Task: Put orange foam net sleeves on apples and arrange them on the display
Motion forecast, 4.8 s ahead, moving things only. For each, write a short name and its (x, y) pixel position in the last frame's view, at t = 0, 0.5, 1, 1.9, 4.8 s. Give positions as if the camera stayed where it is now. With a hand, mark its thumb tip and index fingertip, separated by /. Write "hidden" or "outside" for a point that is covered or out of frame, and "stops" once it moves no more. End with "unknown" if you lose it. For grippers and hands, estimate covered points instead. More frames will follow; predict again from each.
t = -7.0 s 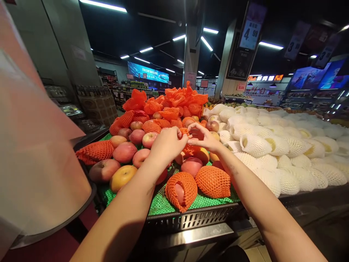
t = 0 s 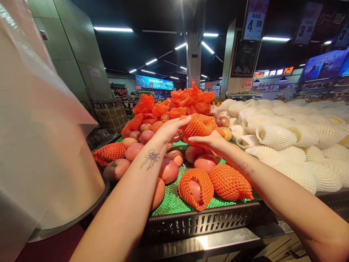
orange foam net sleeve: (200, 127) (203, 121) (197, 122) (197, 124) (180, 138)
yellow-red apple: (198, 127) (202, 121) (198, 123) (198, 121) (179, 139)
left hand: (192, 117)/(193, 119) (195, 122)/(191, 123) (181, 126)/(179, 120) (182, 119)/(181, 114) (185, 141)/(177, 132)
right hand: (188, 139)/(187, 124) (193, 133)/(194, 122) (194, 137)/(206, 119) (191, 137)/(208, 117) (204, 115)/(212, 122)

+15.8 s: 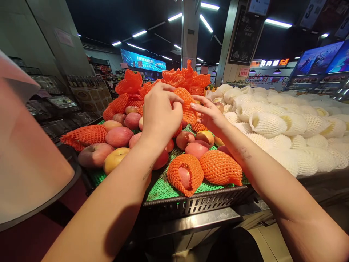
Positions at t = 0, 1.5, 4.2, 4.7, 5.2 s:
orange foam net sleeve: (185, 106) (204, 95) (222, 123) (215, 128) (211, 134)
golden yellow apple: hidden hidden hidden (209, 95) (188, 104)
left hand: (174, 103)/(184, 105) (193, 127)/(207, 123) (188, 94)/(186, 107) (188, 96)/(184, 106) unknown
right hand: (189, 106)/(190, 98) (216, 80)/(197, 90) (215, 115)/(221, 117) (204, 111)/(215, 85) (191, 125)/(195, 100)

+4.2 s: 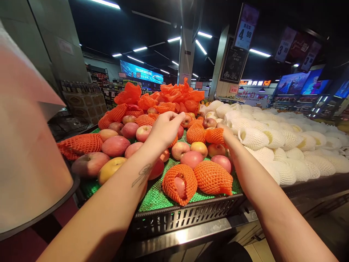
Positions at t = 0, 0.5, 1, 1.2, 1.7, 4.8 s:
orange foam net sleeve: (214, 135) (208, 140) (205, 146) (213, 147) (183, 162) (189, 126)
golden yellow apple: hidden (203, 112) (184, 119) (179, 113) (179, 112) (187, 125)
right hand: (208, 128)/(213, 129) (199, 125)/(208, 103) (187, 137)/(190, 116) (201, 151)/(207, 142) (194, 162)/(181, 154) (197, 112)/(185, 118)

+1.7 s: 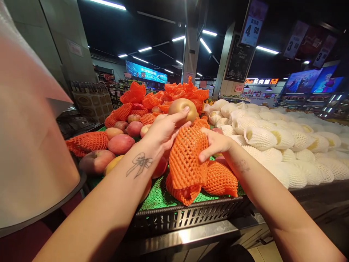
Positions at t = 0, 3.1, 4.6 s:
orange foam net sleeve: (188, 162) (193, 125) (207, 99)
golden yellow apple: (183, 111) (191, 124) (202, 101)
left hand: (193, 108)/(187, 112) (198, 141)/(186, 115) (213, 103)/(194, 93)
right hand: (199, 161)/(185, 153) (201, 110)/(189, 117) (211, 137)/(206, 137)

